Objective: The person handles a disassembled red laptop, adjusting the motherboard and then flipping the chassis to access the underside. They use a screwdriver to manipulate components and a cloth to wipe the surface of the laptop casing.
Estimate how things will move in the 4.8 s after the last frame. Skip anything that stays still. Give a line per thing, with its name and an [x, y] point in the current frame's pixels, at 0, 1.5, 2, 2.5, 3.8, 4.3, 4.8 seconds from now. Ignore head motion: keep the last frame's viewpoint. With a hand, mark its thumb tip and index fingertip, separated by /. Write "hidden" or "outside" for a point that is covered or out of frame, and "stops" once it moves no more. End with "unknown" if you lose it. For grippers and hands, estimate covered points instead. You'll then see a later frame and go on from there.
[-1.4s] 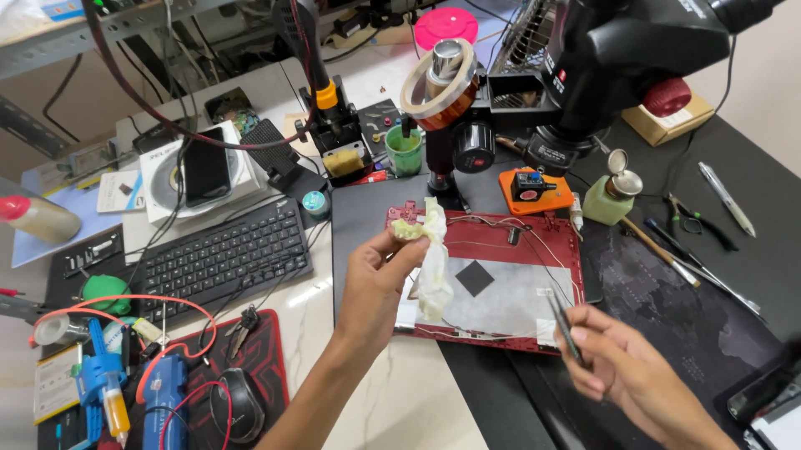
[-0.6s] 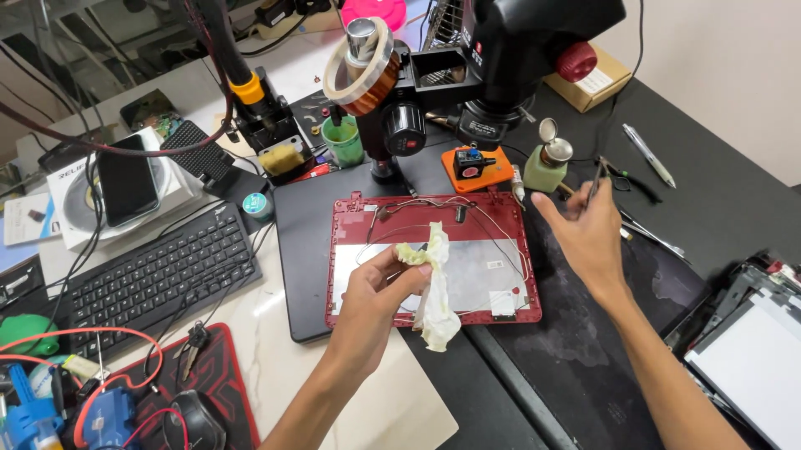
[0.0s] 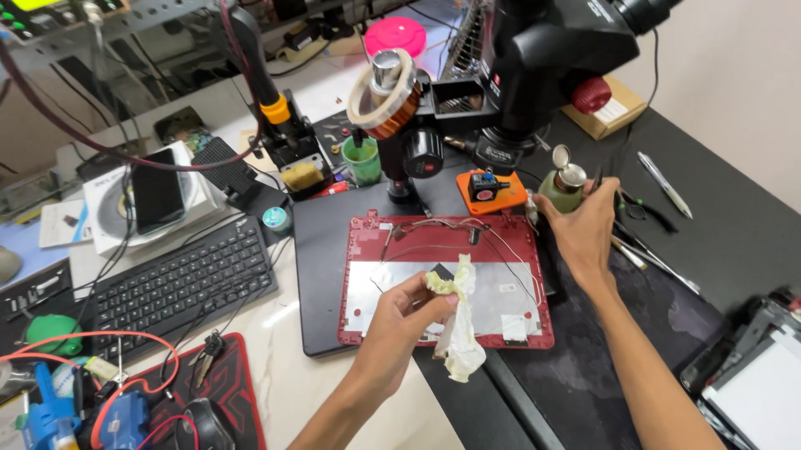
crumpled white tissue: [459, 320] [456, 319] [458, 318] [452, 312] [427, 287] stops
metal tweezers: [598, 179] [617, 208] [610, 208] [645, 211] [618, 230] [613, 229] [606, 222]
green pump dispenser bottle: [562, 190] [568, 217] stops
left hand: [452, 299]/[459, 292] [450, 299]/[458, 290] [451, 297]/[459, 285] [442, 296]/[450, 285] [412, 289]/[404, 262] [416, 287]/[418, 263] [415, 285]/[421, 262]
right hand: [535, 197]/[589, 192] [551, 225]/[604, 212] [542, 236]/[598, 205] [609, 205]/[644, 197] [617, 243]/[606, 216] [618, 238]/[607, 217] [620, 234]/[606, 214]

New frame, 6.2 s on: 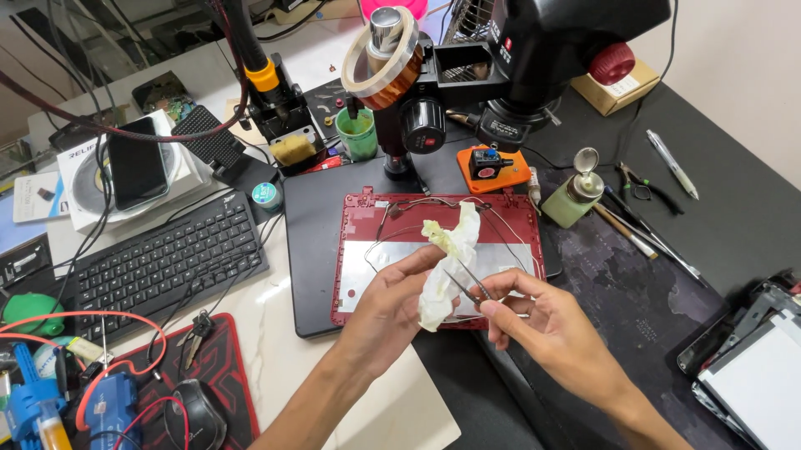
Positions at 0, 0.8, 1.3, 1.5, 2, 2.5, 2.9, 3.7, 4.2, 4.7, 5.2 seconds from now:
crumpled white tissue: [447, 262] [453, 286] [444, 281] [442, 278] [448, 272] [450, 280] [446, 278] [328, 239] [303, 278] [336, 277] [336, 277]
metal tweezers: [477, 294] [476, 305] [472, 296] [471, 295] [476, 320] [472, 330] [470, 331] [500, 299] [450, 317] [324, 361] [111, 393]
left hand: [429, 273]/[452, 253] [442, 286]/[444, 288] [432, 281]/[432, 281] [425, 275]/[425, 273] [428, 271]/[435, 266] [444, 287]/[448, 283] [438, 295]/[438, 283] [320, 245]/[318, 240] [280, 299]/[292, 283] [317, 370]/[320, 338] [136, 406]/[114, 378]
right hand: [486, 312]/[473, 297] [483, 323]/[473, 320] [481, 317]/[472, 311] [479, 315]/[470, 307] [483, 319]/[469, 321] [476, 317]/[463, 316] [474, 316]/[459, 320] [508, 302]/[490, 297] [458, 317]/[444, 319] [324, 351]/[325, 341] outside/[184, 411]

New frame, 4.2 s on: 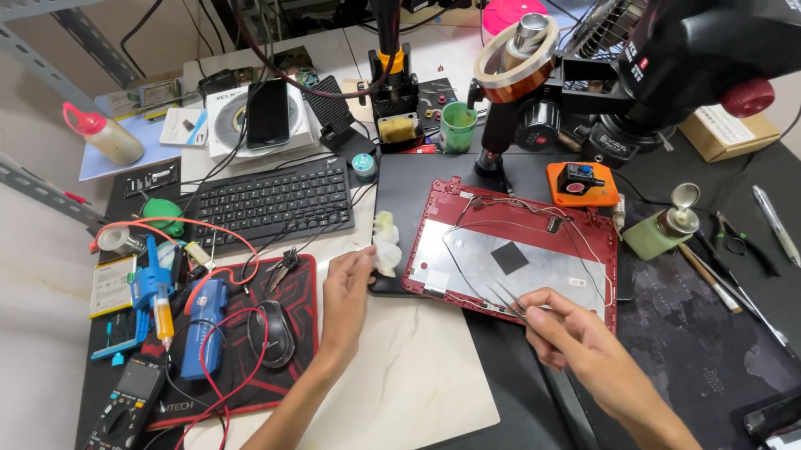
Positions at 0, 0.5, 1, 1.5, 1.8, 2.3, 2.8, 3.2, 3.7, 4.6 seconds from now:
crumpled white tissue: [387, 245] [418, 251] stops
metal tweezers: [523, 312] [397, 320] [219, 296] [221, 291] [222, 295] [222, 291] [224, 293] [222, 292] [213, 293] [563, 369]
black computer mouse: [270, 334] [270, 334] [274, 338] [276, 332] [276, 332] [277, 327] [278, 325] stops
left hand: [365, 257]/[376, 248] [390, 326]/[396, 300] [235, 312]/[222, 285] [229, 310]/[217, 285] [229, 312]/[217, 287] [228, 310]/[214, 286] [231, 313]/[217, 289] [229, 312]/[214, 290] [219, 308]/[202, 284] [548, 396]/[539, 381]
right hand: [533, 313]/[515, 314] [400, 311]/[400, 303] [288, 387]/[272, 328] [274, 377]/[265, 326] [272, 371]/[257, 325] [273, 367]/[257, 320] [275, 364]/[258, 319] [280, 367]/[263, 320] [283, 367]/[267, 317] [573, 384]/[572, 357]

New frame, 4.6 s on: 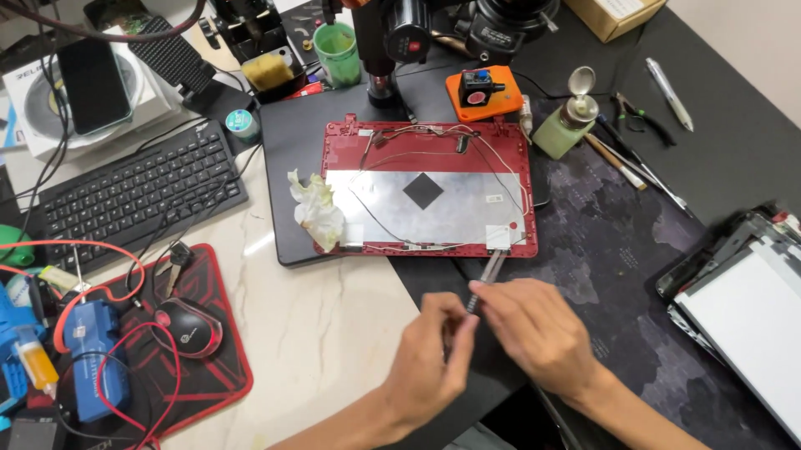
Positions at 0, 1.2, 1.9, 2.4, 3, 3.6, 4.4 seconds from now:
metal tweezers: [478, 295] [487, 265] [484, 238] [489, 118] [487, 107] [509, 227] [462, 235]
left hand: [470, 324]/[459, 312] [360, 276]/[371, 247] [365, 269]/[372, 246] [374, 271]/[374, 250] [373, 264]/[371, 247] [375, 259]/[366, 239] [370, 269]/[387, 245]
right hand: [489, 307]/[481, 283] [474, 263]/[471, 255] [463, 238]/[469, 231] [477, 107]/[496, 65] [465, 105]/[487, 53] [488, 192]/[496, 173] [435, 250]/[439, 231]

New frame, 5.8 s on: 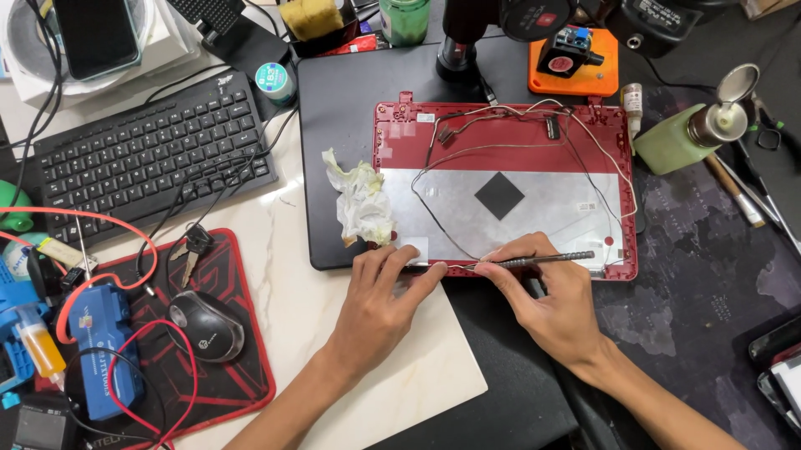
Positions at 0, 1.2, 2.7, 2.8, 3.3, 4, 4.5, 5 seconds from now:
metal tweezers: [526, 261] [532, 259] [522, 262] [522, 262] [521, 261] [567, 270] [560, 270] [559, 274]
left hand: [409, 288]/[437, 266] [413, 288]/[443, 269] [414, 288]/[442, 271] [412, 289]/[442, 270] [420, 290]/[442, 272] [448, 281]/[461, 258] [437, 284]/[458, 264] [435, 281]/[456, 264]
right hand: [485, 269]/[491, 260] [489, 270]/[491, 260] [482, 269]/[488, 255] [481, 269]/[490, 256] [483, 269]/[487, 259] [525, 277]/[538, 262] [520, 278]/[529, 262] [519, 282]/[526, 265]

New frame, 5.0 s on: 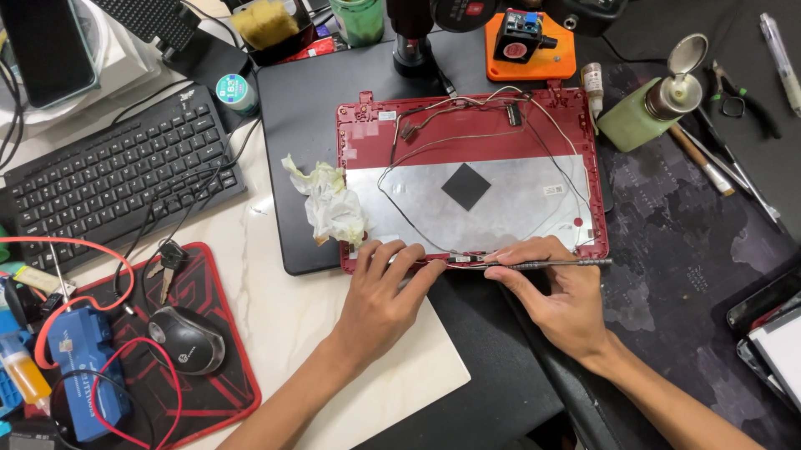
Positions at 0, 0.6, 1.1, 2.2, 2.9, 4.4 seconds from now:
metal tweezers: [536, 264] [535, 256] [532, 255] [541, 258] [568, 255] [539, 275]
right hand: [498, 275]/[503, 258] [493, 266]/[501, 252] [492, 265]/[500, 253] [496, 272]/[503, 256] [525, 264]/[532, 253] [491, 282]/[506, 264]

